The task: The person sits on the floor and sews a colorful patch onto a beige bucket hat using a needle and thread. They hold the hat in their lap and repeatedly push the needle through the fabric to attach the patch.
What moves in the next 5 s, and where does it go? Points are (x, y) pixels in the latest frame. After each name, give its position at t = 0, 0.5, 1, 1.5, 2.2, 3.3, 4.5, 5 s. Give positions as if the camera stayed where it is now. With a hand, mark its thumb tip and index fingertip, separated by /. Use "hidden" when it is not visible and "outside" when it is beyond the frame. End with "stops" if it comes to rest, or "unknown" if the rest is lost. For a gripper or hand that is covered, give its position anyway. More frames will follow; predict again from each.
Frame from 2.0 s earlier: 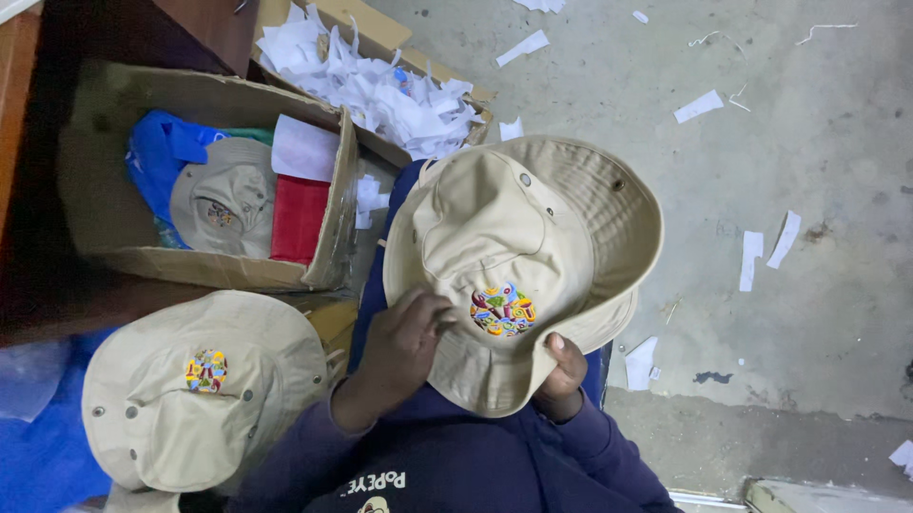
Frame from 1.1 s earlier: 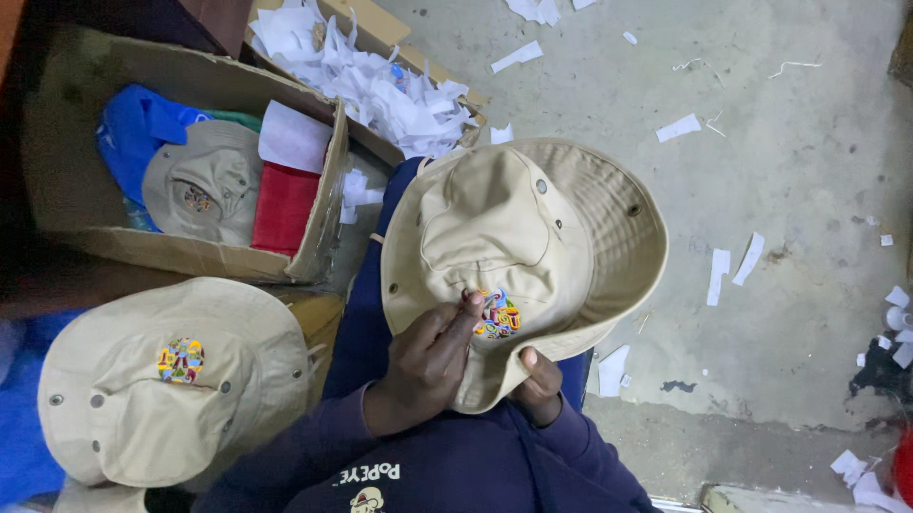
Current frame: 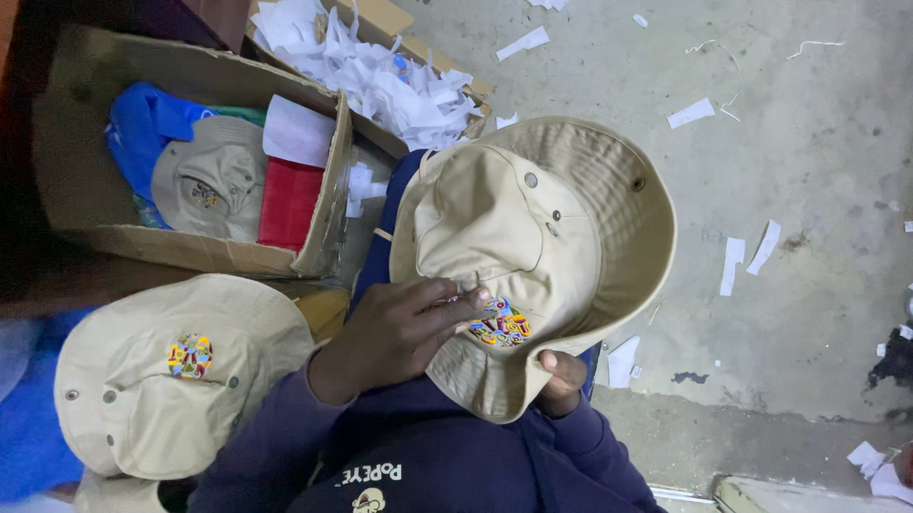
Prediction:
small pink-handled thread snips: (468, 291) (468, 290) (469, 293) (469, 294) (475, 308) stops
right hand: (536, 372)/(516, 293) (533, 364)/(521, 303) (537, 351)/(521, 327) (538, 353)/(522, 323) (577, 330)/(543, 277) (571, 334)/(537, 283) (581, 327)/(547, 281) (583, 329)/(554, 293)

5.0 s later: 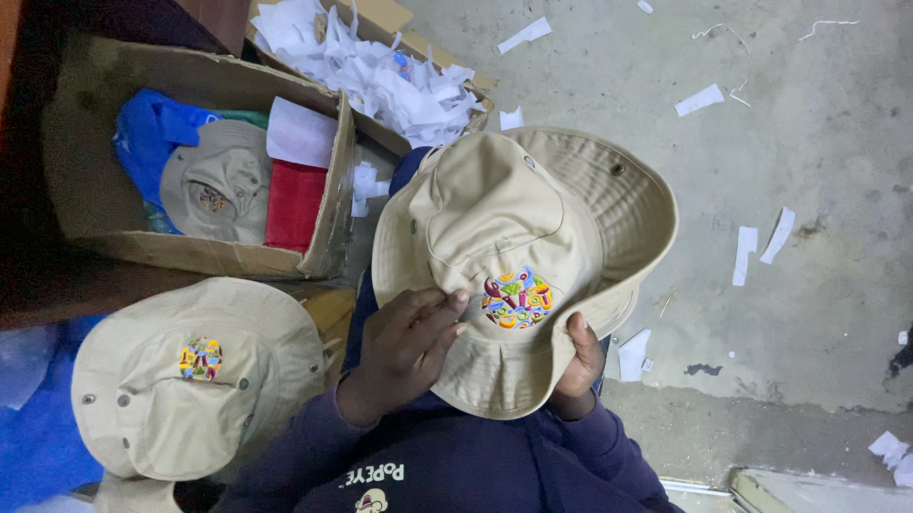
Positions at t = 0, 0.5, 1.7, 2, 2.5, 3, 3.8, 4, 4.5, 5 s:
small pink-handled thread snips: (469, 306) (469, 304) (469, 301) (468, 302) (474, 305) (464, 307) (485, 318) (486, 317) (484, 319) (485, 311)
left hand: (460, 325)/(472, 302) (459, 325)/(468, 310) (454, 326)/(466, 307) (454, 328)/(465, 305) (454, 320)/(466, 310) (454, 318)/(470, 308) (474, 342)/(483, 320) (473, 343)/(483, 314) (470, 344)/(484, 313) (477, 335)/(492, 314)
right hand: (586, 324)/(556, 289) (578, 326)/(546, 282) (577, 324)/(548, 295) (574, 323)/(530, 287) (583, 321)/(552, 292) (583, 323)/(552, 297) (575, 310)/(530, 279) (572, 311)/(527, 283) (572, 312)/(529, 281) (570, 312)/(534, 285)

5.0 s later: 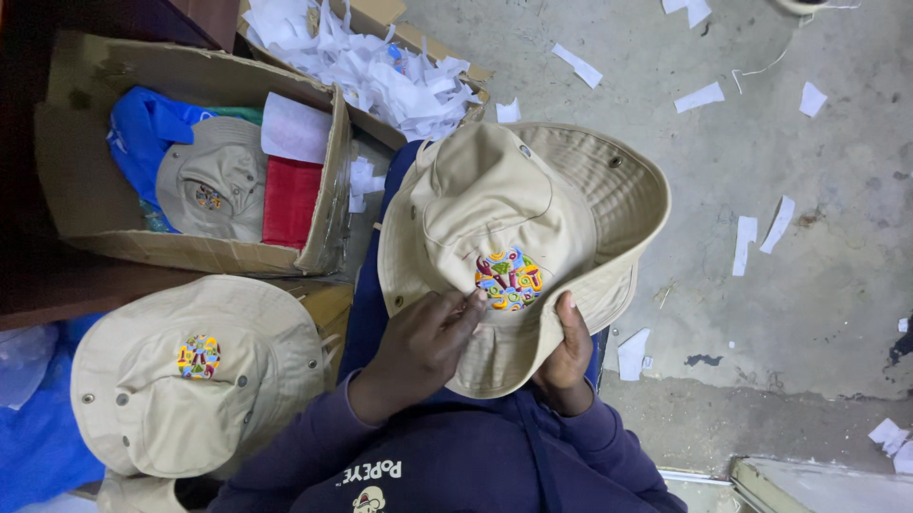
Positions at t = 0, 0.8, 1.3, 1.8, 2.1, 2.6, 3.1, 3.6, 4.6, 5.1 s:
left hand: (473, 329)/(488, 308) (472, 322)/(487, 298) (471, 321)/(483, 298) (471, 320)/(488, 302) (468, 320)/(483, 303) (478, 330)/(483, 308) (474, 326)/(482, 297) (468, 325)/(471, 301) (460, 330)/(479, 304) (474, 330)/(482, 312)

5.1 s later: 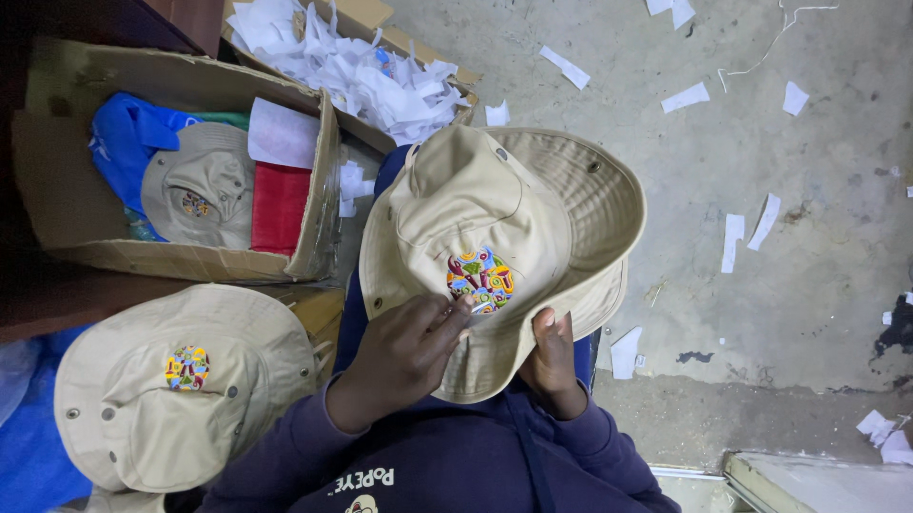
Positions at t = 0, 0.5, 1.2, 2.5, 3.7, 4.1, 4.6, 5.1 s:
right hand: (550, 311)/(528, 270) (546, 314)/(531, 271) (539, 313)/(522, 271) (525, 307)/(511, 273) (531, 308)/(519, 271) (528, 316)/(508, 272) (525, 314)/(518, 273) (520, 315)/(514, 273)

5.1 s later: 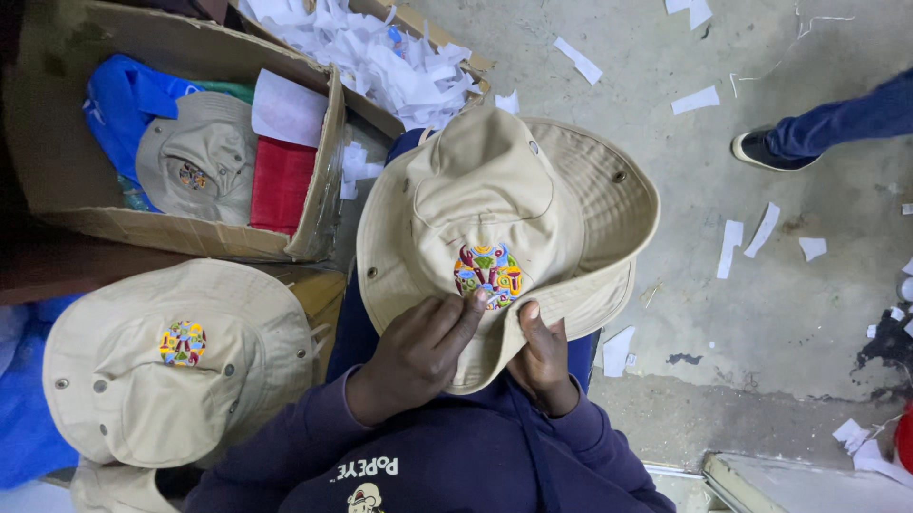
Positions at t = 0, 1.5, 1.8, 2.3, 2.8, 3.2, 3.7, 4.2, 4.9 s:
beige bucket hat with colorful emblem: (502, 241) (522, 236) (520, 241) (512, 247) stops
left hand: (464, 336)/(490, 302) (472, 330)/(486, 309) (471, 328)/(486, 305) (479, 332)/(487, 307) (475, 327)/(483, 307) (474, 323)/(483, 295) (477, 324)/(489, 296) (486, 325)/(499, 299) (487, 325)/(496, 300)
right hand: (532, 309)/(527, 266) (524, 324)/(517, 283) (523, 321)/(519, 282) (536, 317)/(525, 281) (535, 302)/(520, 268) (528, 310)/(516, 271) (534, 310)/(521, 269) (533, 316)/(514, 280) (550, 307)/(523, 269)

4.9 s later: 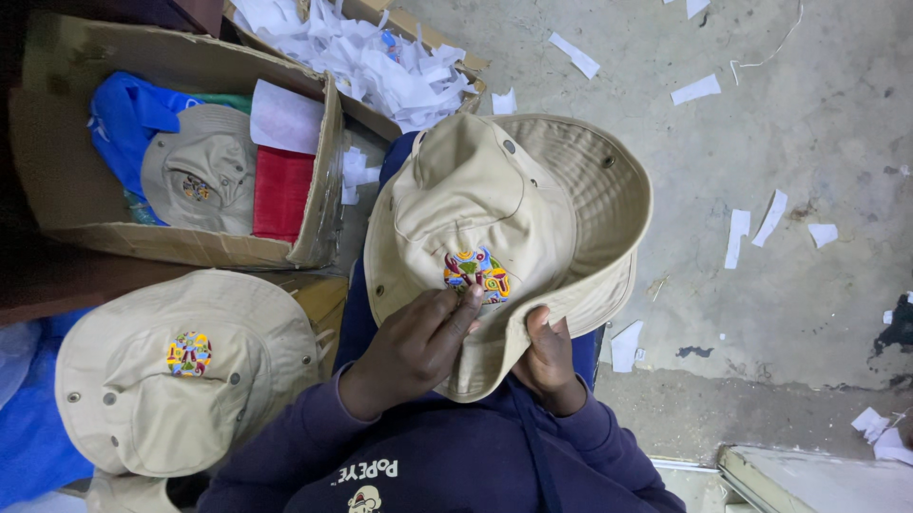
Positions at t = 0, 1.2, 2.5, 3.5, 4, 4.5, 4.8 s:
beige bucket hat with colorful emblem: (501, 247) (499, 244) (475, 251) (474, 259) (470, 281) (486, 321) (488, 312)
small pink-handled thread snips: (481, 295) (480, 298) (474, 281) (459, 277) (449, 319) (459, 367) (451, 361)
left hand: (483, 327)/(491, 301) (469, 317)/(481, 292) (440, 295)/(476, 282) (436, 301)/(471, 293) (448, 334)/(472, 325) (448, 376)/(471, 369) (452, 380)/(477, 371)
right hand: (546, 307)/(517, 269) (546, 304)/(516, 263) (529, 269)/(510, 269) (537, 272)/(510, 281) (533, 312)/(508, 299) (556, 347)/(531, 351) (552, 352)/(536, 362)

